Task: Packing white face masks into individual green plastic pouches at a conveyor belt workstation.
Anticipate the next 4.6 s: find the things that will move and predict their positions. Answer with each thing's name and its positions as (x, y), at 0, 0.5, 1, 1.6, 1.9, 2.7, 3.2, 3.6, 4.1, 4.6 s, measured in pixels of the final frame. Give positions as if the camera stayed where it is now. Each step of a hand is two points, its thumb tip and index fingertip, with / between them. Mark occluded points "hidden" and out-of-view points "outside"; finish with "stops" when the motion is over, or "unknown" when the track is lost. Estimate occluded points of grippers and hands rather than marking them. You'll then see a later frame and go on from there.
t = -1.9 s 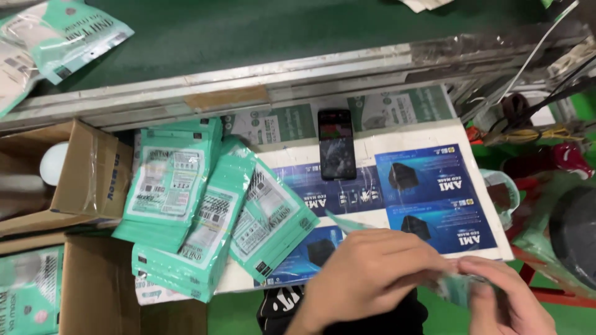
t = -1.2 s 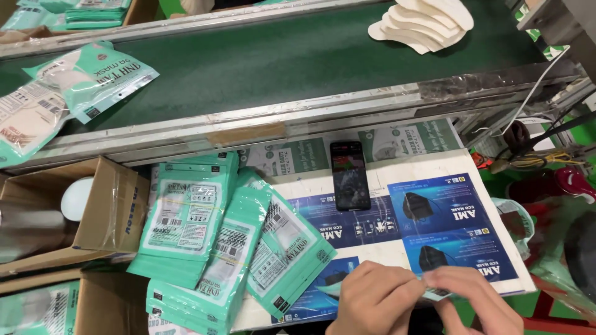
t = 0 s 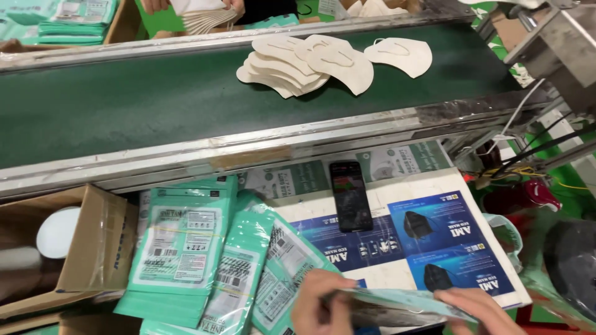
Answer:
green plastic mask pouch: (396, 305) (297, 258) (151, 115) stops
stack of white face masks: (289, 65) (289, 65) (273, 71) (345, 234) (358, 263) (380, 317) (390, 300) (417, 295) outside outside
green plastic mask pouch: (289, 274) (289, 274) (289, 274) (289, 274) (289, 274) (289, 274) (289, 274) (289, 274) (286, 282) (311, 284)
left hand: (349, 287)/(349, 283) (233, 283)/(215, 267) (291, 256)/(272, 229) (366, 290)/(322, 229) (362, 282)/(354, 264) (392, 318)/(357, 259) (413, 334)/(394, 305) (305, 324)/(301, 298) (308, 331)/(303, 314) outside/(333, 314)
right hand: (449, 313)/(449, 291) (348, 273)/(356, 223) (252, 98)/(254, 57) (348, 311)/(342, 253) (408, 290)/(412, 260) (394, 328)/(396, 275) (408, 322)/(398, 297) (429, 313)/(431, 279) outside outside

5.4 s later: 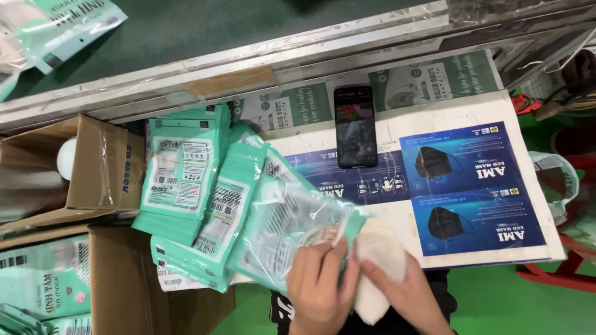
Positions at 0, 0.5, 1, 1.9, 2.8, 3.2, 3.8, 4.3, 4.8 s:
stack of white face masks: (372, 265) (362, 253) (352, 262) (345, 251) hidden hidden hidden hidden (286, 205)
green plastic mask pouch: (296, 233) (301, 234) (298, 222) (355, 250) (451, 286) (467, 279) (451, 269) (356, 265) (277, 197)
left hand: (352, 255)/(345, 237) (363, 262)/(358, 253) (356, 280)/(358, 263) (404, 305)/(403, 292) outside (515, 319)/(513, 315) (429, 278)/(431, 273) (278, 257)/(289, 249) (181, 217)/(192, 192)
right hand: (376, 260)/(375, 243) (368, 264)/(372, 234) (368, 277)/(360, 243) (390, 266)/(387, 252) (534, 329)/(521, 307) (529, 325)/(521, 294) (505, 283)/(510, 270) (402, 269)/(403, 248) (316, 199)/(322, 175)

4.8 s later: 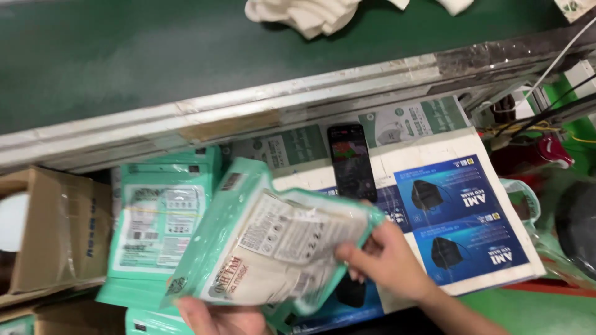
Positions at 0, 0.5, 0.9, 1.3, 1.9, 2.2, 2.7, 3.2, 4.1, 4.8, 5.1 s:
stack of white face masks: (284, 251) (98, 81) stops
green plastic mask pouch: (275, 244) (98, 78) stops
stack of white face masks: (303, 13) (265, 12) (243, 37) (371, 227) (447, 286) (443, 302) (398, 290) (399, 302) (451, 249) outside outside
left hand: (180, 292)/(185, 255) (211, 264)/(213, 247) (251, 246)/(242, 223) (396, 264)/(379, 233) (446, 311)/(434, 272) (432, 326)/(424, 278) (406, 307)/(380, 255) (410, 307)/(376, 248) (319, 291)/(311, 267) (309, 297)/(303, 275) (307, 306)/(306, 281)
right hand: (340, 251)/(338, 222) (263, 44)/outside (276, 79)/(263, 30) (390, 307)/(391, 257) (484, 292)/(506, 260) (449, 308)/(537, 260) (406, 300)/(418, 250) (397, 315)/(411, 264) (451, 269)/(457, 239) outside/(409, 320) outside

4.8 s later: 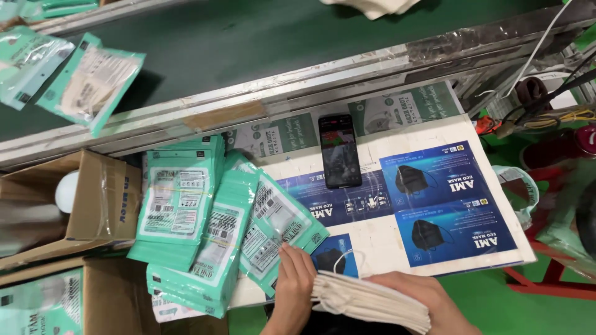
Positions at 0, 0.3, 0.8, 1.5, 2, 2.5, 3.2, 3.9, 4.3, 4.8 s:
stack of white face masks: (371, 300) (370, 331) outside (409, 271) (376, 283) (363, 285) hidden hidden hidden hidden
green plastic mask pouch: (279, 233) (281, 232) (314, 261) (294, 250) (305, 268) (340, 267) (398, 268) (450, 286) (430, 282) (418, 280)
left hand: (295, 266)/(289, 246) (291, 272)/(291, 250) (319, 310)/(322, 290) (329, 295)/(325, 269) (360, 285)/(353, 274) (383, 304)/(384, 298) (453, 303)/(457, 280) (477, 308)/(480, 303) (472, 301)/(464, 300) (466, 306)/(442, 291)
right hand: (383, 324)/(370, 283) outside/(374, 307) outside (407, 287)/(415, 254) (378, 295)/(373, 267) (393, 306)/(384, 273) (544, 316)/(521, 288) (551, 324)/(544, 304) (531, 328)/(525, 305) (497, 309)/(501, 287)

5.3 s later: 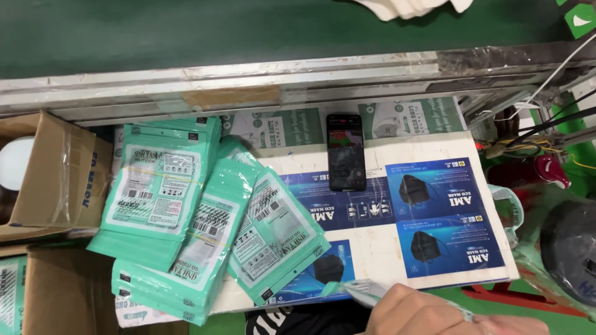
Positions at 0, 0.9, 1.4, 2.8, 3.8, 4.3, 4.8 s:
green plastic mask pouch: (391, 296) (429, 299) (444, 302) (448, 293) (482, 306) (499, 312) (502, 301)
left hand: (474, 314)/(465, 319) (394, 284)/(390, 276) (446, 320)/(450, 306) (441, 300)/(441, 287) (450, 302)/(456, 294) (455, 305)/(460, 294) (409, 290)/(410, 288)
right hand: (474, 328)/(478, 312) (470, 328)/(471, 305) (487, 329)/(480, 306) (474, 300)/(488, 284) (500, 315)/(509, 299) (545, 326)/(554, 320) unknown

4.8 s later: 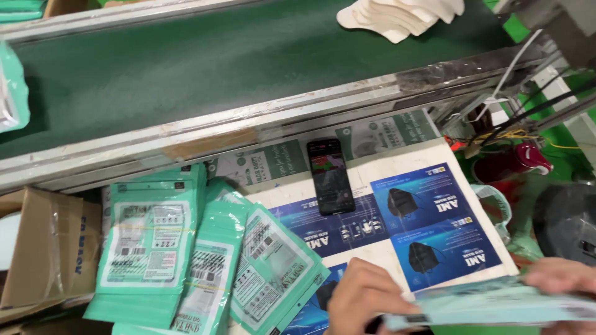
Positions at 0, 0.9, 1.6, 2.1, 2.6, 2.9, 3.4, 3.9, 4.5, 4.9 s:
green plastic mask pouch: (484, 305) (180, 90) stops
stack of white face masks: (391, 15) (266, 34) (255, 43) (351, 228) (353, 258) (357, 273) (356, 290) (352, 287) (401, 266) outside
left hand: (401, 306)/(402, 304) (266, 254)/(269, 249) (297, 249)/(296, 239) (405, 321)/(363, 244) (377, 298)/(368, 274) (377, 297)/(370, 261) (386, 310)/(347, 249) (367, 324)/(361, 291) (294, 320)/(291, 291) (293, 334)/(296, 314)

